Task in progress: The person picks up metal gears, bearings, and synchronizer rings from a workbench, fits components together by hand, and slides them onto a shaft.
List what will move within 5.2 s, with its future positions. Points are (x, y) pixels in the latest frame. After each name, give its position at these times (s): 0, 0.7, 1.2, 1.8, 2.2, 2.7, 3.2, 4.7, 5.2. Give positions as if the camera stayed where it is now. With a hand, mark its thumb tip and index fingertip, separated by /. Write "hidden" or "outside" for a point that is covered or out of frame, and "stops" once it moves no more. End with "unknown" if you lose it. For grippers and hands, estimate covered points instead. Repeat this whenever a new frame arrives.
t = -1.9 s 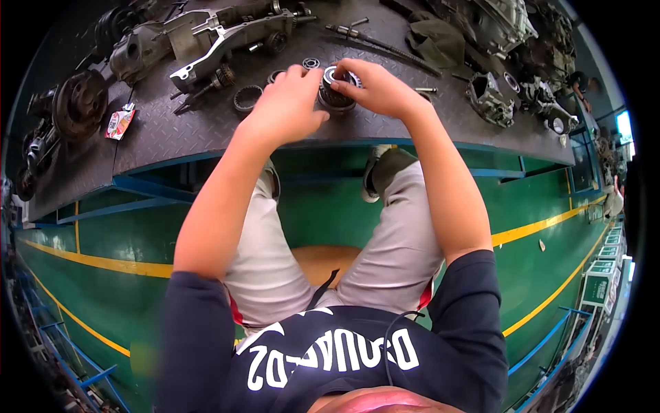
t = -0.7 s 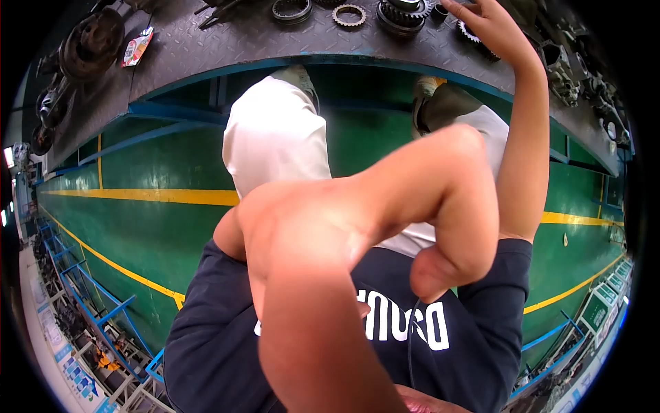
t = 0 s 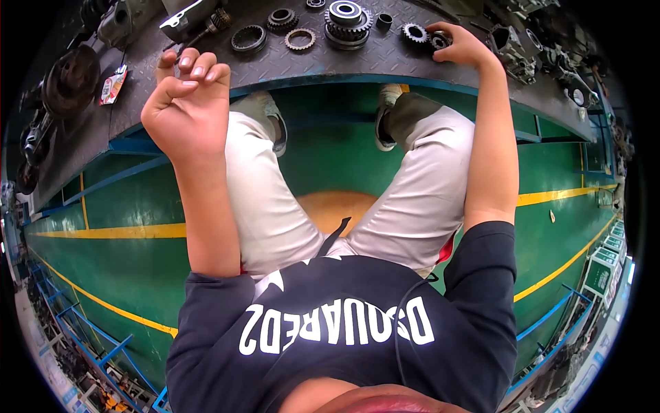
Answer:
small steel gear: (415, 33) (415, 33) (415, 33) (415, 33) (415, 33) (415, 33) (415, 33) outside outside
small dark splined hub: (440, 41) (438, 42) (420, 46) (380, 41) (381, 43) (382, 46) (382, 46) (382, 46) hidden
brass synchronizer ring: (300, 40) (300, 40) (300, 40) (300, 40) (300, 40) (300, 40) (300, 40) outside outside
left hand: (183, 91)/(171, 60) (207, 77)/(195, 54) (258, 63)/(250, 37) (248, 48)/(246, 34) (260, 28)/(252, 14) (294, 18)/(283, 4) (293, 25)/(274, 6) outside outside
right hand: (438, 56)/(426, 29) (434, 56)/(429, 33) (416, 61)/(423, 46) (373, 54)/(387, 41) (378, 53)/(383, 32) (409, 48)/(406, 24) (427, 47)/(425, 24) outside outside

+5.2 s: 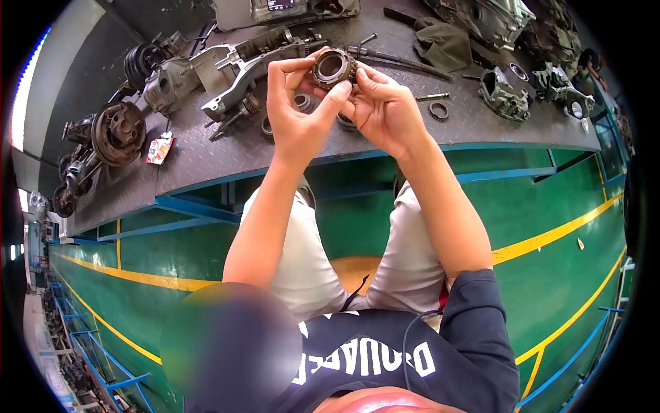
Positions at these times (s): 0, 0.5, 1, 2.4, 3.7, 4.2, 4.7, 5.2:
small steel gear: (336, 67) (344, 73) (355, 74) (341, 76) (391, 64) (397, 114) (389, 112) (390, 116)
brass synchronizer ring: (332, 68) (342, 74) (354, 75) (341, 82) (381, 67) hidden hidden hidden
left hand: (346, 86)/(315, 62) (351, 93)/(326, 64) (338, 84)/(321, 53) (329, 81)/(326, 66) (360, 62)/(381, 69) (287, 81)/(292, 81) (288, 88)/(295, 84) (293, 84)/(309, 83)
right hand: (362, 68)/(333, 61) (367, 70)/(336, 55) (373, 63)/(348, 55) (353, 75)/(339, 56) (384, 78)/(381, 45) (395, 129)/(386, 104) (386, 128)/(384, 103) (386, 137)/(384, 106)

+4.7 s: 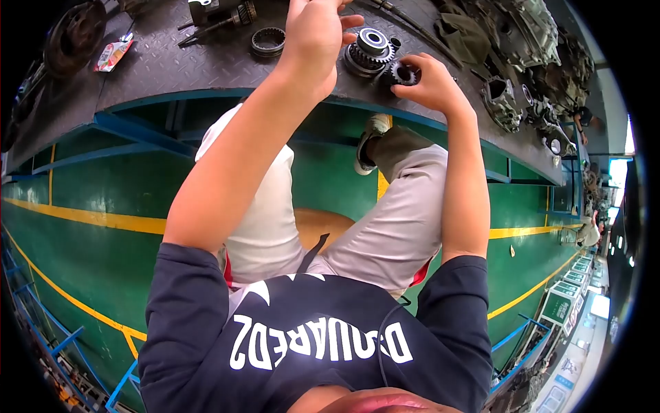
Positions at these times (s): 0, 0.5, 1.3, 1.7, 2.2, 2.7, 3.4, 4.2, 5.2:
small steel gear: (405, 72) (405, 78) (417, 73) (447, 64) (469, 60) (444, 23) (444, 22) (421, 30) (430, 29)
small dark splined hub: (386, 78) (386, 78) (386, 78) (406, 58) (436, 30) (413, 12) (426, 12) outside (418, 24)
brass synchronizer ring: hidden hidden hidden hidden (469, 56) (432, 16) hidden hidden hidden
left hand: (338, 1)/(347, 1) outside/(362, 7) (398, 66)/(393, 52) (412, 99)/(421, 69) (442, 42)/(429, 25) (404, 11)/(423, 19) (416, 18)/outside (417, 17)/outside (408, 45)/outside
right hand: (399, 87)/(404, 63) (397, 96)/(402, 65) (405, 82)/(412, 63) (457, 54)/(448, 51) (488, 61)/(474, 46) (431, 26)/outside (448, 38)/outside (440, 28)/(431, 6) (438, 37)/outside

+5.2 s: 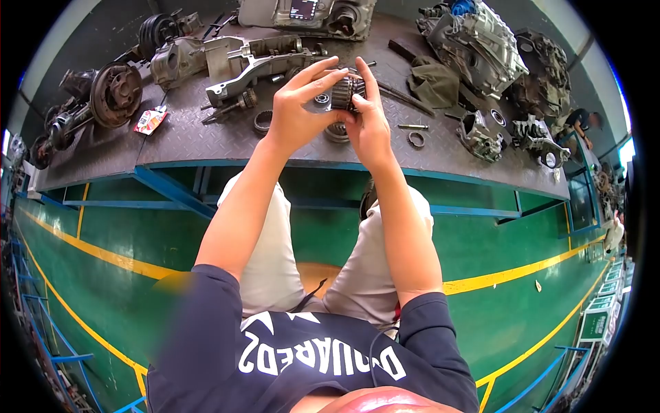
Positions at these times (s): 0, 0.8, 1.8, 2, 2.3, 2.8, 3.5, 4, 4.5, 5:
small steel gear: (356, 93) (351, 93) (355, 92) (351, 97) (364, 99) (396, 92) (395, 127) (400, 129) (397, 128) (392, 127)
small dark splined hub: (341, 93) (319, 91) (319, 95) (320, 98) (322, 105) (309, 100) (284, 98) (269, 98) (223, 133) hidden
left hand: (344, 110)/(347, 71) (339, 104)/(330, 73) (306, 73)/(329, 83) (306, 73)/(331, 85) (317, 79)/(330, 90) (306, 80)/(322, 91) (312, 138)/(304, 115) (283, 108)/(273, 85) (230, 145)/(229, 124) (244, 120)/(241, 108)
right hand: (358, 97)/(358, 62) (354, 91)/(357, 67) (351, 95)/(359, 68) (341, 104)/(354, 70) (352, 98)/(368, 73) (404, 80)/(399, 76) (385, 135)/(391, 119) (392, 134)/(397, 118) (389, 136)/(393, 120) (385, 135)/(388, 118)

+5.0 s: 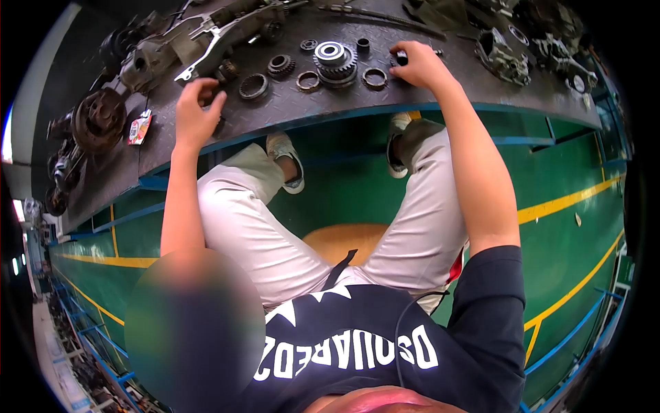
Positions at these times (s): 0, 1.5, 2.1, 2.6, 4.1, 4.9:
small steel gear: (399, 58) (396, 52) hidden hidden (400, 73) (400, 73)
shiny ball bearing: (330, 52) (330, 52) (327, 51) (332, 49) (377, 36) (391, 54)
left hand: (223, 96)/(216, 85) (249, 94)/(270, 79) (254, 97)/(274, 84) (248, 101)/(270, 87) (243, 100)/(265, 86) (256, 92)/(279, 84)
right hand: (393, 69)/(392, 49) (391, 64)/(389, 38) (334, 52)/(337, 31) (329, 53)/(322, 29) (372, 42)/(378, 21) (394, 46)/(393, 34)

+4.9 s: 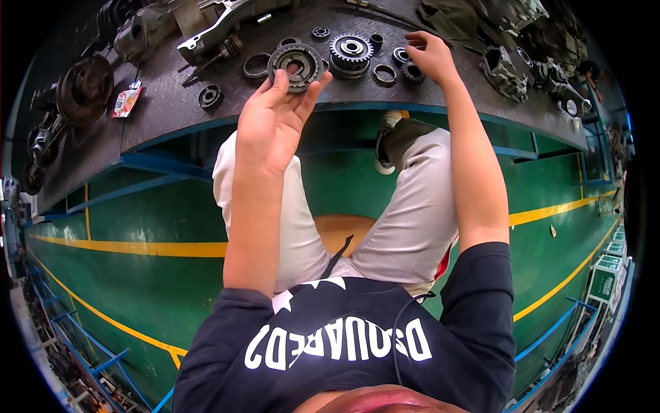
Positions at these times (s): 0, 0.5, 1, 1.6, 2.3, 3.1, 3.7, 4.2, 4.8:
brass synchronizer ring: (385, 74) (385, 74) (385, 74) (386, 74) (359, 69) (306, 63) (303, 68) (305, 67) (315, 71)
large synchronizer hub with sleeve: (295, 67) (290, 70) (290, 70) (287, 69) (315, 76) (302, 72) (298, 73) (299, 70) (313, 73)
left hand: (278, 68)/(301, 65) (270, 76)/(294, 65) (272, 74)/(295, 66) (263, 74)/(288, 64) (289, 75)/(315, 70) (274, 75)/(301, 63) (285, 70)/(302, 64) (301, 69)/(311, 63) (294, 71)/(311, 67)
right hand: (407, 47)/(407, 35) (410, 45)/(401, 33) (414, 50)/(413, 39) (387, 85)/(386, 63) (381, 20)/(388, 8) (316, 81)/(298, 37) (312, 85)/(297, 47) (319, 89)/(304, 49) (332, 85)/(329, 45)

